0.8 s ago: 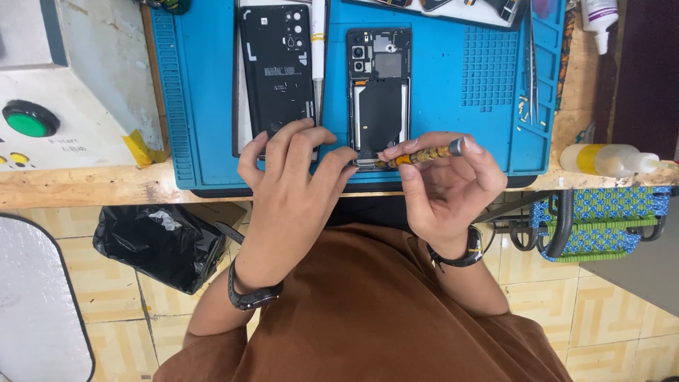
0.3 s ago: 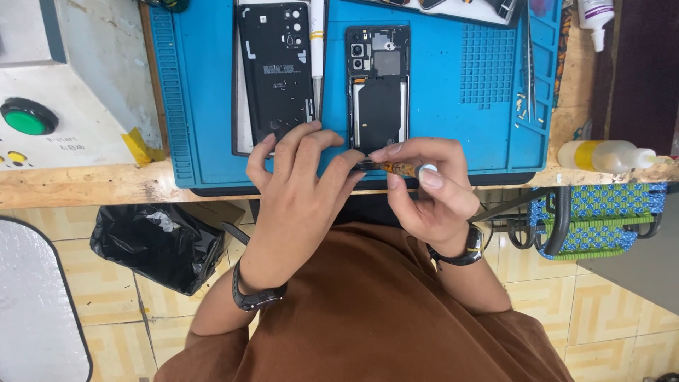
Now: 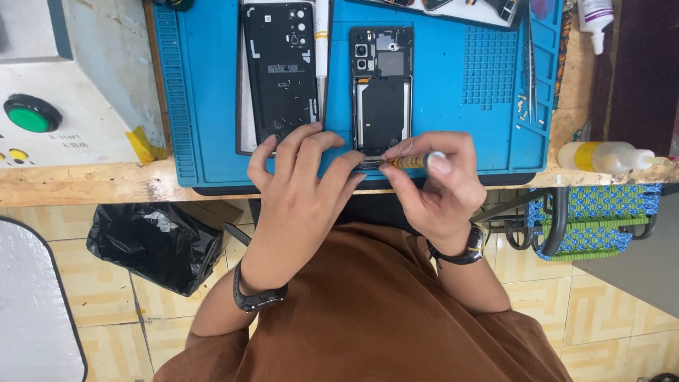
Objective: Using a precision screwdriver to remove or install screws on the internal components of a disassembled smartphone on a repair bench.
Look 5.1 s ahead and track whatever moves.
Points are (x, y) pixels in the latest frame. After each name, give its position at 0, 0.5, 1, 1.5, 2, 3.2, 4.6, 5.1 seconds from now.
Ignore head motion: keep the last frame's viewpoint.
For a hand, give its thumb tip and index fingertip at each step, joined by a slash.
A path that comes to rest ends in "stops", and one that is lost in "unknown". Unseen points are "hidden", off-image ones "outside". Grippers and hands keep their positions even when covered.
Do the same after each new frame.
orange patterned precision screwdriver: (412, 162) (418, 149) (420, 161) (458, 138) (416, 132) (382, 146) (419, 122) (432, 115)
left hand: (356, 165)/(353, 160) (351, 167)/(349, 160) (357, 165)/(357, 154) (373, 166)/(374, 153) (296, 121)/(299, 122) (298, 219)/(328, 196) (350, 150)/(350, 153) (342, 135)/(348, 152)
right hand: (389, 163)/(435, 160) (401, 160)/(452, 137) (398, 176)/(448, 161) (434, 147)/(510, 124) (397, 144)/(454, 123) (425, 188)/(400, 138) (399, 140)/(456, 106) (407, 133)/(472, 94)

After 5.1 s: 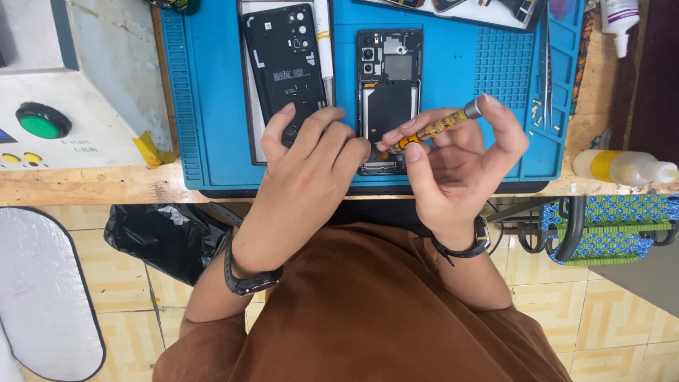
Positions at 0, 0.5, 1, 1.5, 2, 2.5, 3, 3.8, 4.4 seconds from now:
orange patterned precision screwdriver: (437, 126) (424, 122) (404, 143) (398, 152) (393, 152) (395, 151) (369, 168) (375, 177) (379, 182)
left hand: (346, 141)/(352, 159) (354, 140)/(357, 158) (308, 119)/(315, 143) (278, 125)/(298, 128) (267, 143)/(286, 131) (296, 156)/(303, 145) (367, 207)/(366, 146) (374, 276)/(345, 154) (343, 271)/(315, 184)
right hand: (411, 143)/(479, 107) (405, 137)/(460, 91) (386, 158)/(434, 126) (382, 165)/(423, 137) (377, 163)/(414, 137) (378, 161)/(416, 141) (384, 195)/(379, 186) (393, 235)/(379, 184) (397, 234)/(398, 181)

